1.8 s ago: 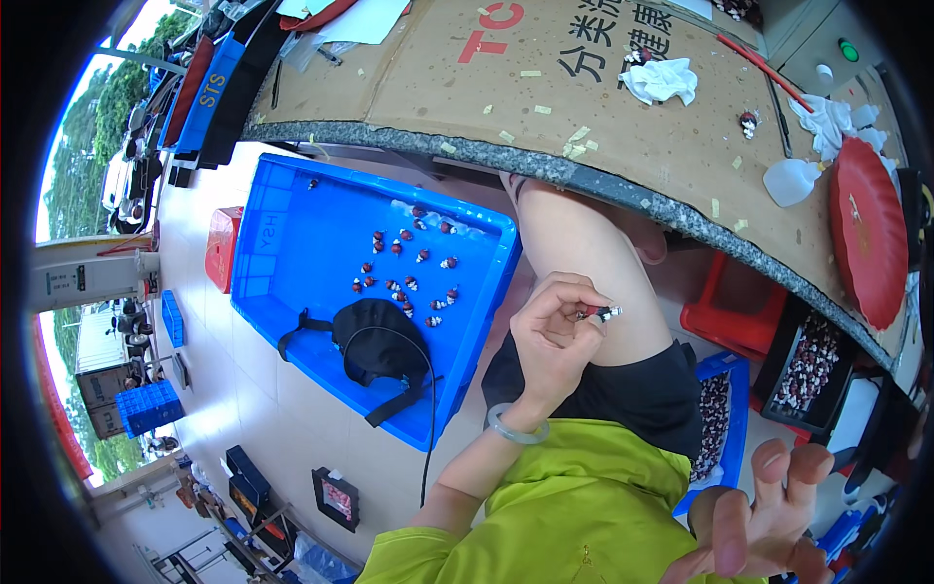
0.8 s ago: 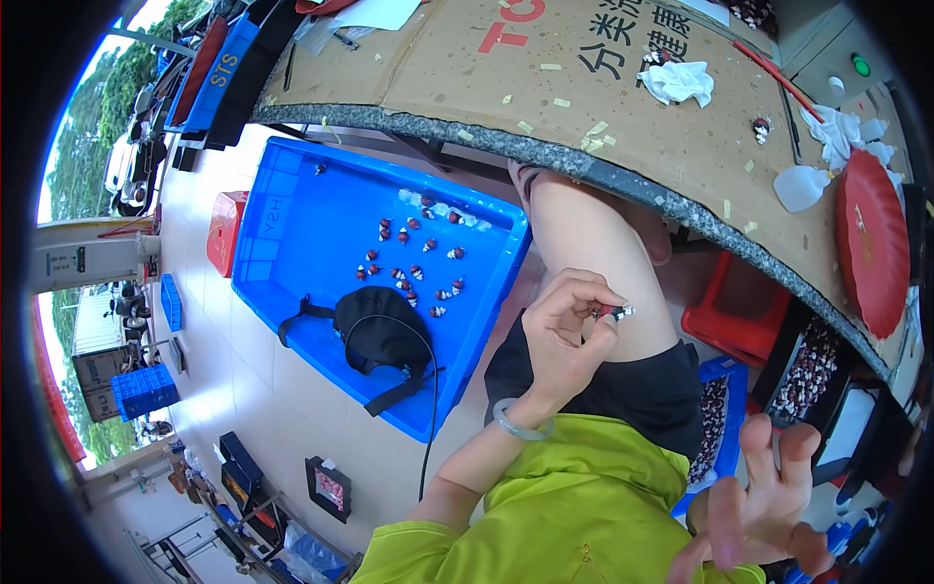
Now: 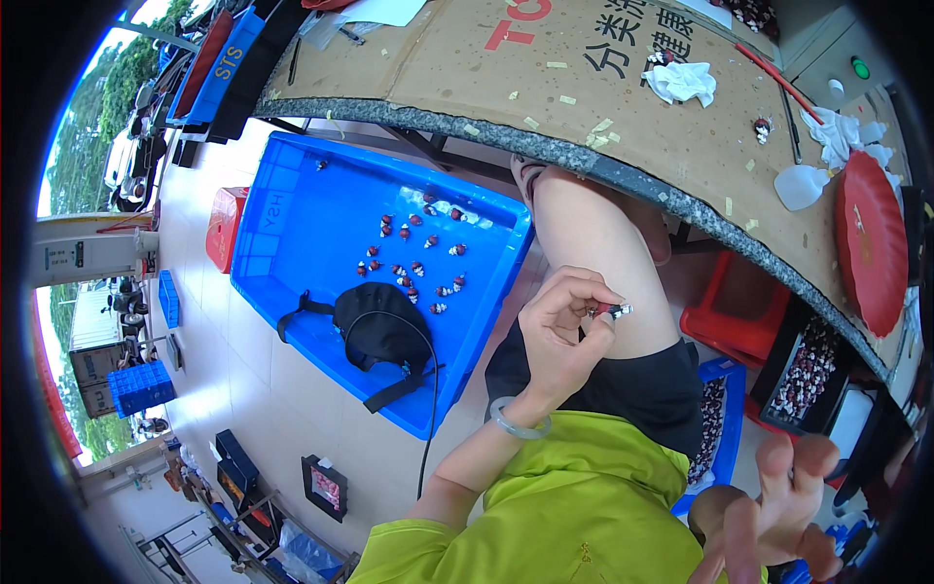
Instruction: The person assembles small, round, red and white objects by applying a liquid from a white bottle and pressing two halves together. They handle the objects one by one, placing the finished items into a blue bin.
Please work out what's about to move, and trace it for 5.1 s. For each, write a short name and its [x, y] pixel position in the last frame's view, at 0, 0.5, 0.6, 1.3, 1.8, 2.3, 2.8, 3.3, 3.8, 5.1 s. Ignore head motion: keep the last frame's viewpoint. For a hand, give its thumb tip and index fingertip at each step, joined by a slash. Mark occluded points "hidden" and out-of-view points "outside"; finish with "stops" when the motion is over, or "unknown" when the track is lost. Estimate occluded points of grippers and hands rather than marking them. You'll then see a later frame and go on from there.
small red and white figurine: [616, 310] [617, 309] [615, 310] [631, 331] [631, 342] [628, 348] [627, 344] [631, 333] [634, 324] hidden
left hand: [597, 318]/[612, 298] [599, 315]/[613, 297] [598, 316]/[613, 298] [617, 333]/[632, 320] [621, 343]/[637, 331] [617, 343]/[632, 336] [619, 342]/[637, 331] [627, 325]/[639, 316] [635, 316]/[643, 312] outside
right hand: [805, 583]/[833, 427] [804, 566]/[828, 421] [799, 575]/[822, 416] [657, 346]/[662, 330] [647, 358]/[654, 344] [638, 363]/[646, 350] [640, 360]/[645, 351] [642, 354]/[649, 345] [640, 350]/[647, 345] [790, 190]/[801, 173]

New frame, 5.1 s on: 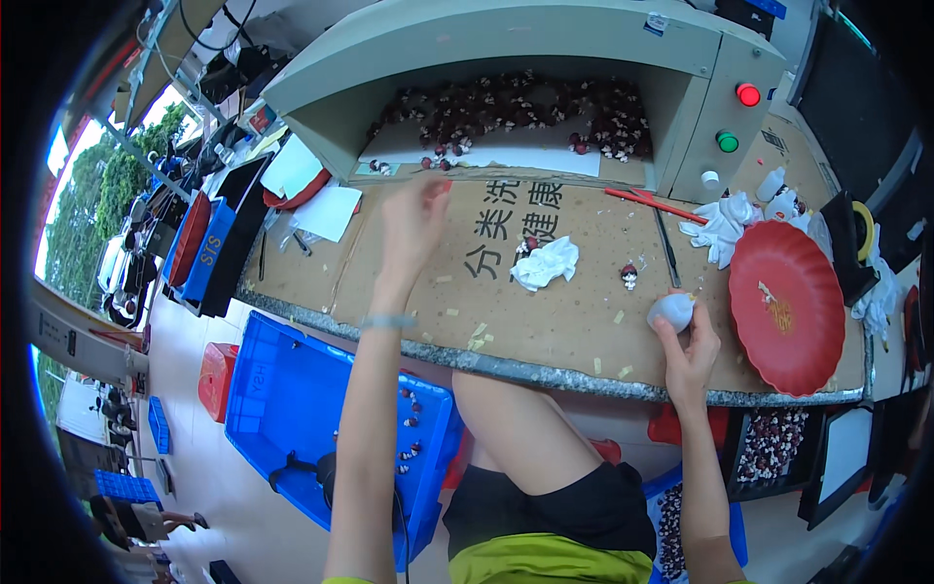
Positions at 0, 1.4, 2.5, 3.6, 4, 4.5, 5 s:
small red and white figurine: hidden [508, 385] [514, 373] [517, 377] [517, 378] [513, 392] [540, 417]
white glue bottle with yellow nozzle: [671, 311] [618, 408] [590, 422] [584, 430] [586, 433] [666, 323] [663, 317]
left hand: [444, 194]/[442, 179] [507, 398]/[508, 368] [513, 387]/[513, 354] [510, 386]/[518, 355] [510, 388]/[518, 357] [517, 397]/[523, 381] [531, 409]/[557, 368]
right hand: [667, 318]/[679, 293] [630, 415]/[652, 376] [577, 434]/[606, 394] [572, 437]/[597, 397] [573, 440]/[601, 397] [657, 328]/[670, 303] [617, 401]/[631, 355]

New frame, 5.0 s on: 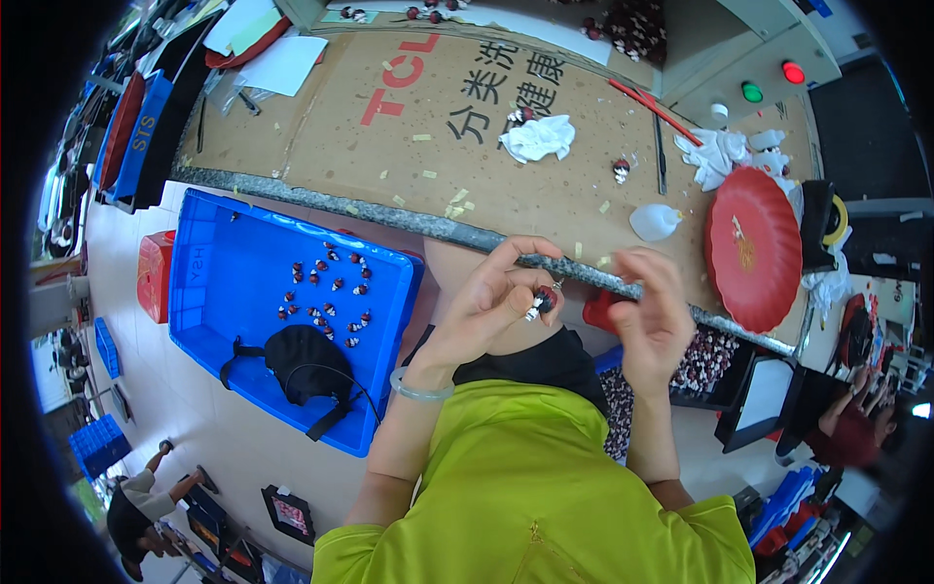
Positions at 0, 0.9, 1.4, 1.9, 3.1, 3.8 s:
left hand: [537, 297]/[556, 253] [561, 323]/[547, 285] [557, 320]/[543, 284] stops
right hand: [612, 298]/[635, 256] [537, 318]/[553, 301] stops

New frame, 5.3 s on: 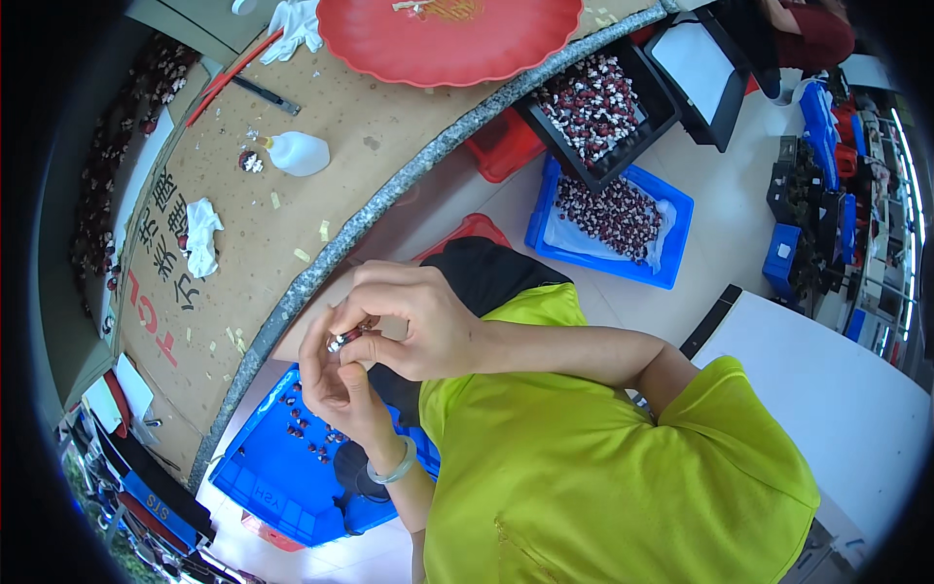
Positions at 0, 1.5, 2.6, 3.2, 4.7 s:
small red and white figurine: [346, 339] [333, 349] [319, 358] [316, 350] hidden
left hand: [348, 363]/[330, 316] [316, 357]/[351, 334] [307, 365]/[339, 341] [333, 357]/[304, 338] [117, 234]/[105, 232]
right hand: [351, 347]/[351, 330] [339, 347]/[318, 344] [321, 355]/[310, 356] [332, 338]/[316, 334] [328, 157]/[322, 125]

